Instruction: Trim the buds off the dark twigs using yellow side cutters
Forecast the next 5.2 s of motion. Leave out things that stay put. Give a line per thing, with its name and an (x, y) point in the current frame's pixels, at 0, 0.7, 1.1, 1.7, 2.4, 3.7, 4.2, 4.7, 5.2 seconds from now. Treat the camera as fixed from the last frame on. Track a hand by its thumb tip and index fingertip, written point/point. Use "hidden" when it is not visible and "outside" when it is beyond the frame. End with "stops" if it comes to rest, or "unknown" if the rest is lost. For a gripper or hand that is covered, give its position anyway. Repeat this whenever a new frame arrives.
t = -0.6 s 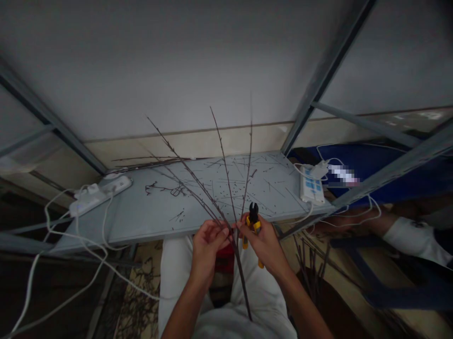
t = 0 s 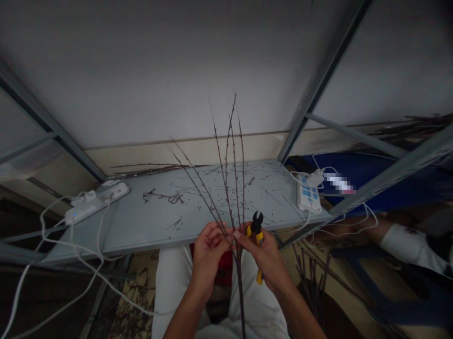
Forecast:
dark branching twig: (231, 219) (231, 214) (235, 213) (235, 213) (238, 212) (236, 217) (234, 211) (236, 210) (232, 204)
yellow and black side cutters: (256, 234) (252, 233) (254, 242) (253, 224) (253, 214) (257, 214) (253, 214) (252, 218) (257, 216)
left hand: (233, 235)/(226, 227) (229, 223)/(223, 226) (232, 220)/(226, 220) (234, 220)/(226, 223) (237, 224)/(225, 227) (237, 225)/(229, 228) (230, 210)/(226, 211) (232, 195)/(223, 200) (229, 192)/(227, 191)
right hand: (238, 232)/(241, 231) (235, 230)/(240, 231) (237, 234)/(241, 237) (236, 238)/(247, 219) (247, 223)/(251, 210) (238, 218)/(241, 210) (236, 216)/(240, 214) (235, 219)/(239, 218) (241, 214)/(243, 213)

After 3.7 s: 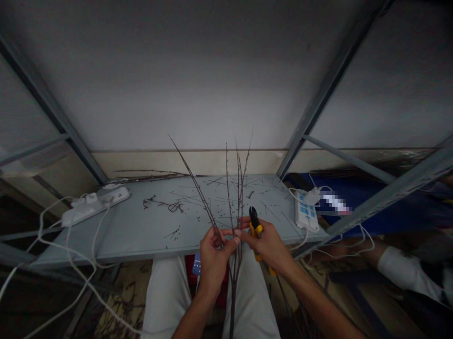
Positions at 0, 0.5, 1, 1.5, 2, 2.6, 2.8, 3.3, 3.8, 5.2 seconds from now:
dark branching twig: (237, 229) (235, 223) (238, 222) (234, 216) (237, 212) (238, 215) (240, 220) (238, 220) (237, 214) (241, 207)
yellow and black side cutters: (257, 228) (254, 227) (252, 231) (258, 229) (264, 201) (262, 201) (256, 208) (249, 209) (261, 194) (259, 179)
left hand: (238, 238)/(229, 239) (232, 222)/(227, 222) (235, 207)/(225, 211) (232, 204)/(230, 202) (237, 206)/(238, 208) (243, 219)/(239, 210) (242, 218)/(236, 212) (243, 218)/(234, 212) (240, 215)/(234, 210) (242, 190)/(245, 191)
right hand: (239, 230)/(241, 222) (237, 228)/(241, 227) (236, 231)/(240, 230) (242, 227)/(244, 226) (246, 200)/(247, 196) (248, 201)/(250, 200) (257, 209)/(252, 207) (254, 206)/(251, 209) (241, 196)/(245, 197) (243, 178)/(242, 181)

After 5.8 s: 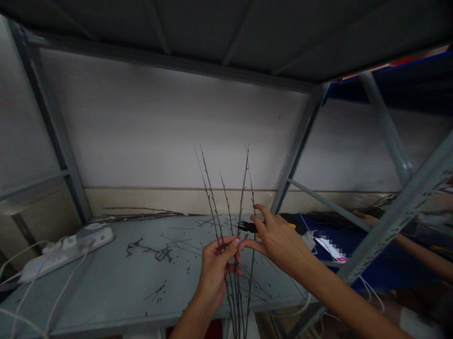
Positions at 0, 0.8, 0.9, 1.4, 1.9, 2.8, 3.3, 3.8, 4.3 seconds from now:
dark branching twig: (234, 264) (221, 257) (222, 257) (227, 253) (226, 258) (226, 265) (228, 258) (226, 254) (228, 247)
yellow and black side cutters: (253, 228) (248, 235) (250, 234) (254, 213) (256, 221) (248, 231) (261, 213) (256, 208) (260, 207)
left hand: (239, 241)/(238, 240) (235, 241)/(236, 242) (234, 240)/(235, 241) (236, 240)/(237, 242) (234, 240)/(235, 240) (235, 245)/(238, 246) (234, 242)/(237, 242) (235, 242)/(236, 243) (240, 234)/(243, 231)
right hand: (245, 236)/(253, 222) (242, 242)/(253, 239) (242, 240)/(252, 235) (240, 216)/(241, 222) (239, 224)/(243, 231) (241, 238)/(251, 232) (243, 213)/(245, 211) (239, 210)/(240, 210) (241, 208)/(242, 206)

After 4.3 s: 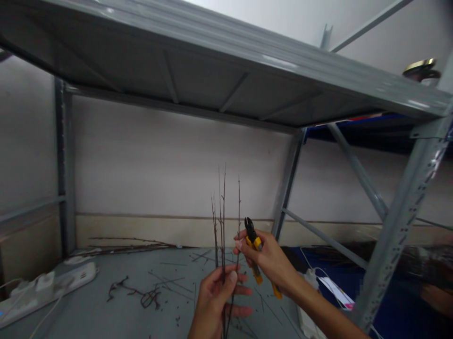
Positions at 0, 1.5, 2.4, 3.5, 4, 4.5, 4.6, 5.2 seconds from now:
dark branching twig: (224, 287) (231, 298) (230, 316) outside (240, 337) (244, 334) (245, 333) (245, 317)
yellow and black side cutters: (254, 241) (249, 278) (252, 291) outside (259, 325) (261, 289) stops
left hand: (236, 271)/(239, 268) (232, 264)/(236, 257) (228, 306)/(219, 279) outside outside outside outside (240, 282)/(232, 282)
right hand: (237, 242)/(238, 240) (231, 282)/(231, 271) (234, 295)/(240, 293) outside (238, 330)/(245, 324) (241, 292)/(246, 285) (242, 289)/(248, 284) (241, 291)/(250, 289)

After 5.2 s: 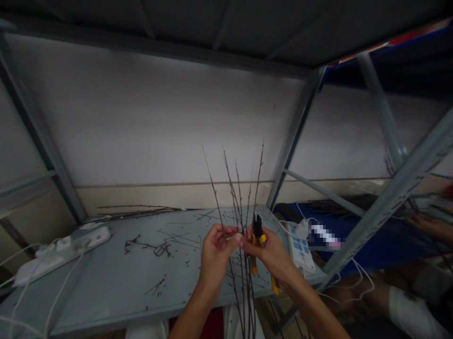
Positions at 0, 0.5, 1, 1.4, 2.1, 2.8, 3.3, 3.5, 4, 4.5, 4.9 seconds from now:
dark branching twig: (244, 262) (242, 259) (246, 261) (248, 266) (240, 259) (237, 255) (238, 253) (237, 253) (230, 254) (230, 249) (230, 243)
yellow and black side cutters: (259, 237) (262, 236) (263, 231) (254, 224) (261, 215) (264, 206) (271, 201) (277, 195) (269, 198) (260, 207) (276, 178)
left hand: (239, 235)/(232, 235) (238, 226)/(230, 225) (242, 232)/(232, 230) (246, 235)/(232, 233) (241, 232)/(234, 227) (246, 221)/(247, 220) (249, 215)/(250, 211) (247, 215)/(246, 206) (249, 219)/(247, 209) (243, 215)/(243, 208) (246, 219)/(245, 212)
right hand: (240, 242)/(250, 240) (242, 235)/(248, 234) (265, 231)/(261, 229) (257, 222)/(250, 218) (245, 211)/(249, 227) (242, 210)/(246, 211) (249, 202)/(251, 201) (254, 197)/(256, 194) (275, 197)/(269, 194) (263, 205)/(264, 206) (254, 175)/(255, 178)

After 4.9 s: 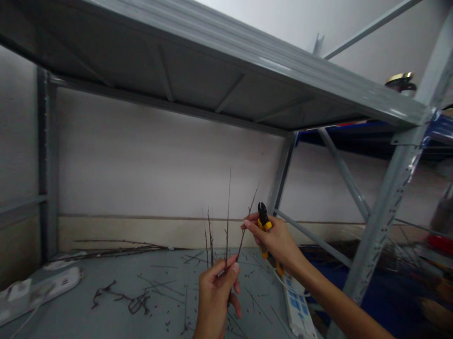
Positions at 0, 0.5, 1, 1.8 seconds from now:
dark branching twig: (222, 294) (229, 285) (221, 290) (212, 302)
yellow and black side cutters: (265, 223) (259, 227) (259, 220) (256, 231)
left hand: (239, 265)/(238, 257) (238, 241)/(243, 243) (237, 247)/(240, 254) (230, 241)/(234, 242)
right hand: (247, 220)/(247, 221) (239, 227)/(241, 229) (249, 230)/(263, 221) (244, 233)/(256, 232)

